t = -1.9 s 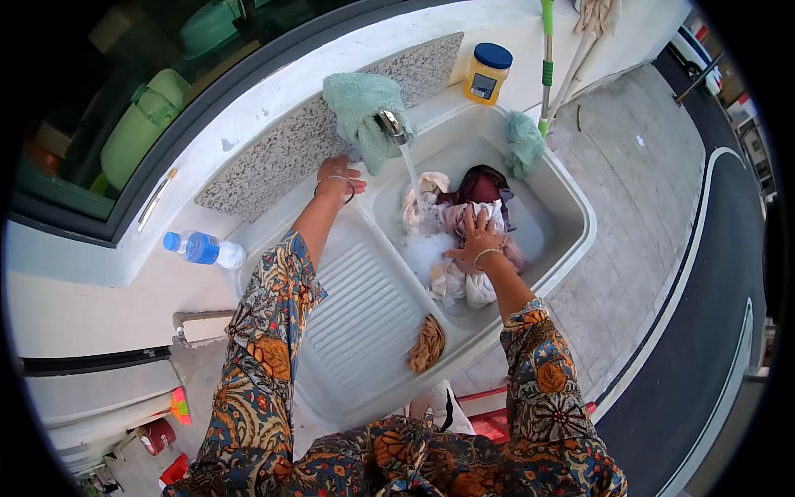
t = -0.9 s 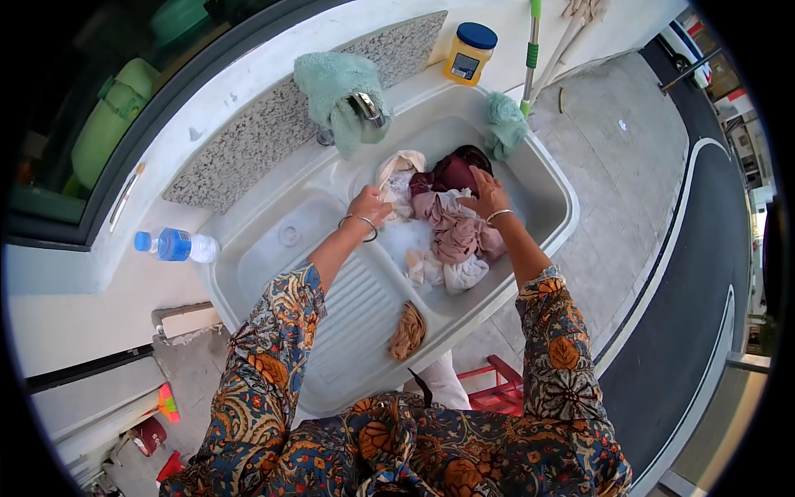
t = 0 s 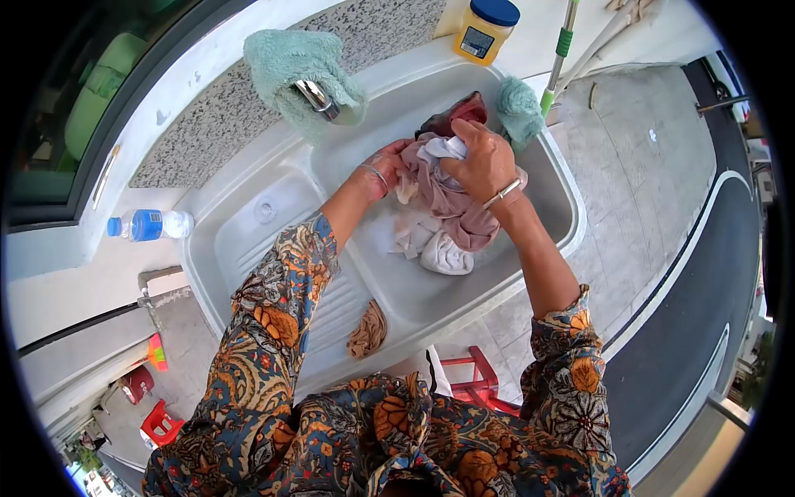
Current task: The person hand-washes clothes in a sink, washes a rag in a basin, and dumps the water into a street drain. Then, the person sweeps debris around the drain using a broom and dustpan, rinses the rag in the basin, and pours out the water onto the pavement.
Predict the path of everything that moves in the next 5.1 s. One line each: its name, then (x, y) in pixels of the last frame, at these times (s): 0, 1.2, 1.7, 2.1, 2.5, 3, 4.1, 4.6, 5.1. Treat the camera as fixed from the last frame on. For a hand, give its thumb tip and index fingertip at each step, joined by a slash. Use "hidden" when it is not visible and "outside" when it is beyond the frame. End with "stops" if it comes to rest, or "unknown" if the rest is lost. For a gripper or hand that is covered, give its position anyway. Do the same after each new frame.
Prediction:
bundle of maroon and pink clothes: (447, 174) (432, 203) (282, 291) (256, 321) (272, 287) (269, 293) (293, 280) (287, 287) (284, 287)
left hand: (409, 165)/(419, 145) (422, 209)/(429, 180) (244, 325)/(241, 297) (271, 341)/(245, 312) (263, 274)/(258, 269) (257, 300)/(254, 292) (145, 295)/(142, 301) (149, 289)/(149, 293) (143, 294)/(141, 299)
right hand: (450, 158)/(459, 139) (426, 200)/(429, 184) (318, 294)/(301, 269) (274, 331)/(262, 297) (278, 255)/(291, 249) (271, 247)/(285, 239) (279, 240)/(294, 235) (275, 244)/(288, 237) (273, 245)/(287, 241)

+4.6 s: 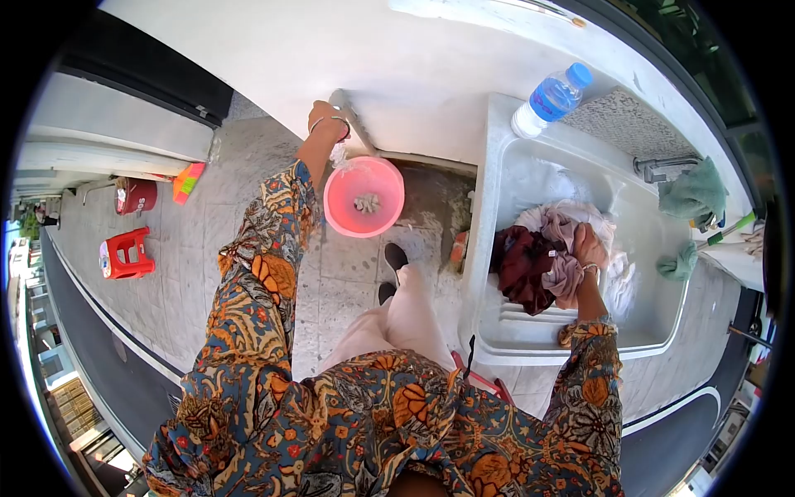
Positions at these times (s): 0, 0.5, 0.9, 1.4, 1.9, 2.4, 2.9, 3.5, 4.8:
bundle of maroon and pink clothes: (544, 257) (546, 256) (568, 263) (583, 254) (577, 249) (572, 253) (572, 263) (577, 258) (568, 252)
left hand: (340, 115)/(328, 118) (341, 113)/(323, 114) (564, 274)/(559, 233) (575, 256)/(572, 235) (575, 234)/(565, 225) (574, 236)/(566, 225) (575, 238)/(566, 207) (576, 253)/(575, 232) (581, 247)/(577, 232)
right hand: (582, 226)/(584, 228) (581, 225)/(583, 230) (580, 230)/(591, 217) (594, 243)/(590, 245) (572, 189)/(571, 181) (570, 182)/(568, 173) (574, 221)/(577, 212) (584, 250)/(585, 241) (585, 246)/(582, 246)

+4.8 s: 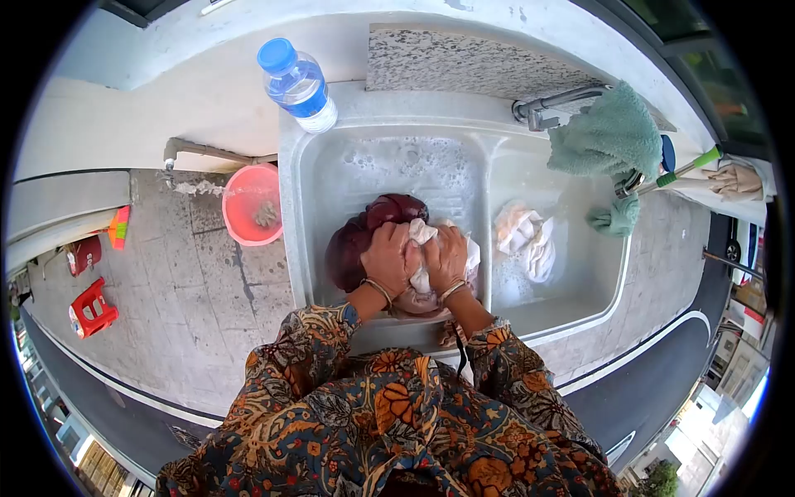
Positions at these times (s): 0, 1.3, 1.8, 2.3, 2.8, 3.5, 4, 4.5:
bundle of maroon and pink clothes: (400, 255) (418, 269) (420, 265) (423, 280) (417, 285) (406, 247) (418, 294) (407, 252)
white cloth with orange stripes: (525, 240) (525, 240) (517, 231) (532, 269) (435, 274) (402, 202) (440, 327) (426, 268)
left hand: (415, 247)/(410, 228) (406, 225)/(399, 219) (402, 221)/(394, 214) (415, 232)/(408, 202) (393, 286)/(390, 259) (381, 184)/(374, 188) (416, 304)/(394, 270) (388, 238)/(385, 223)
right hand: (425, 242)/(428, 240) (434, 243)/(431, 232) (497, 240)/(515, 227) (554, 292)/(545, 264) (412, 307)/(422, 275) (400, 170)/(391, 161) (440, 295)/(446, 263) (411, 223)/(413, 217)

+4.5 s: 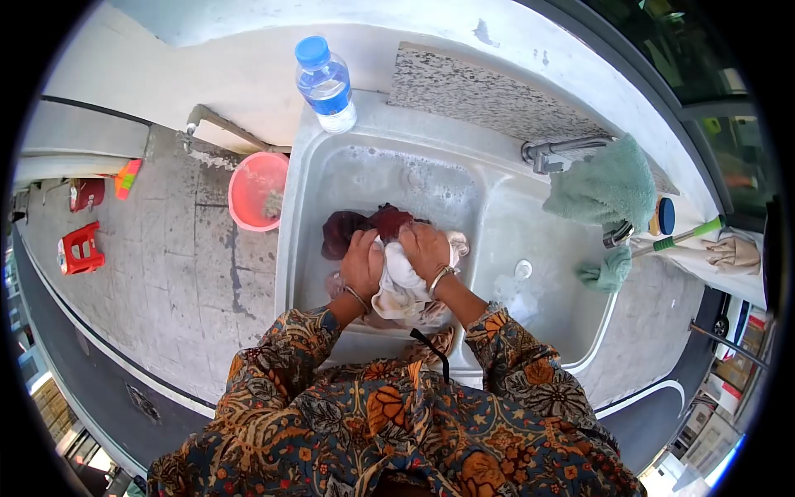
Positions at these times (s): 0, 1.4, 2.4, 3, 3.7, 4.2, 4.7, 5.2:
bundle of maroon and pink clothes: (393, 263) (374, 285) (375, 297) (383, 283) (383, 272) (386, 275) (385, 276) (373, 305)
white cloth with orange stripes: (407, 283) (379, 338) (378, 326) (387, 314) (397, 281) (399, 282) (398, 285) (374, 355)
left hand: (377, 246)/(377, 231) (362, 290)/(358, 274) (380, 274)/(381, 256) (381, 264)/(375, 251) (369, 229)/(365, 218) (372, 230)/(368, 219) (373, 230)/(369, 219) (379, 323)/(364, 291)
right hand: (402, 238)/(406, 233) (375, 295)/(380, 281) (391, 269)/(394, 247) (397, 259)/(406, 257) (424, 177)/(426, 171) (435, 199)/(437, 192) (478, 270)/(488, 253) (383, 309)/(396, 286)

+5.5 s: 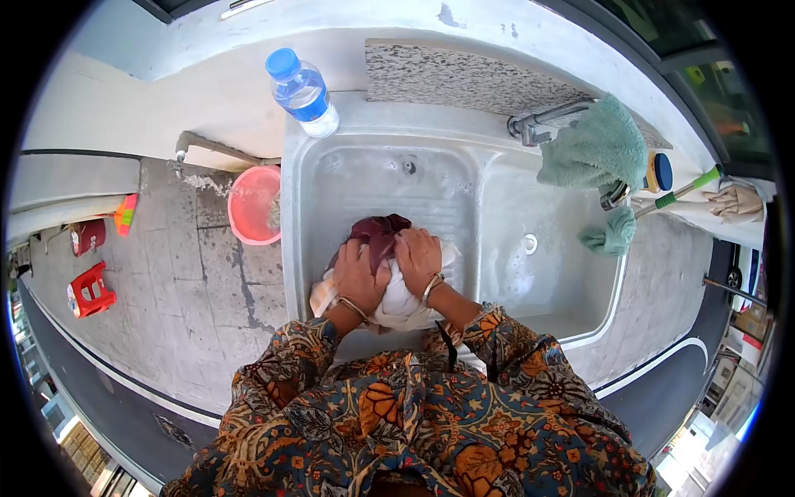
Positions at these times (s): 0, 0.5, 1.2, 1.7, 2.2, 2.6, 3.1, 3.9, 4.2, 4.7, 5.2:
bundle of maroon and pink clothes: (388, 273) (384, 243) (384, 279) (387, 266) (397, 290) (388, 296) (395, 278) (406, 297) (406, 279) (412, 293) (415, 279)
white cloth with orange stripes: (394, 298) (400, 256) (397, 326) (398, 285) (335, 291) (338, 304) (419, 320) (347, 293) (341, 268) (339, 281) (344, 268)
left hand: (385, 264)/(377, 244) (376, 193)/(365, 187) (381, 268)/(368, 256) (377, 210)/(366, 218) (402, 311)/(392, 290) (387, 289)/(375, 273) (373, 219)/(367, 222) (396, 287)/(387, 269) (390, 231)/(383, 222) (391, 246)/(381, 231) (385, 242)/(379, 226)
right hand: (399, 242)/(401, 239) (406, 178)/(406, 157) (391, 256)/(403, 250) (399, 212)/(397, 206) (387, 261)/(395, 227) (394, 281)/(400, 273) (386, 211)/(392, 210) (411, 289)/(417, 279) (409, 220)/(415, 221) (460, 252)/(464, 242) (524, 243)/(534, 240)

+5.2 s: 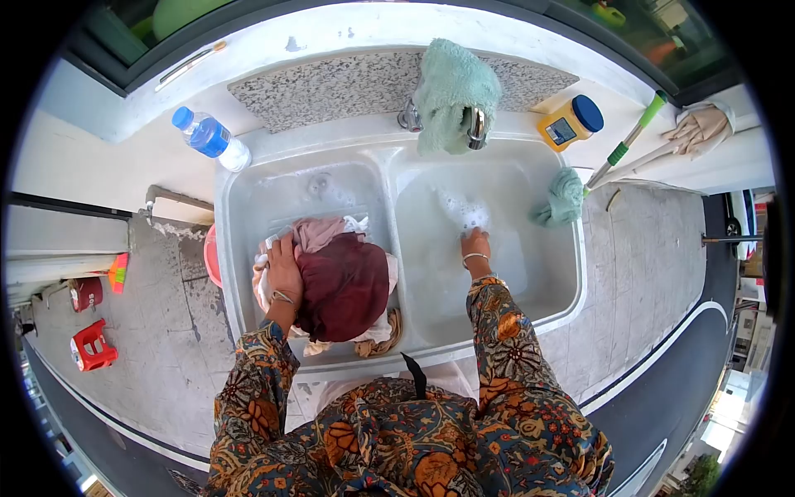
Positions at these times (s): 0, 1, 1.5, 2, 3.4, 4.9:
bundle of maroon and pink clothes: (333, 281) (333, 284) (331, 285) (328, 296) (302, 287) (309, 275)
white cloth with orange stripes: (265, 276) (269, 292) (271, 301) (304, 344) (277, 311) (297, 284)
left hand: (297, 249)/(290, 236) (288, 254)/(288, 234) (275, 257)/(275, 249) (268, 284)/(250, 270) (296, 287)/(274, 261) (138, 222)/(137, 212)
right hand: (463, 235)/(475, 230) (467, 237)/(476, 231) (474, 225)/(473, 224) (407, 231)/(406, 224) (316, 224)/(320, 227) (320, 213)/(323, 205)

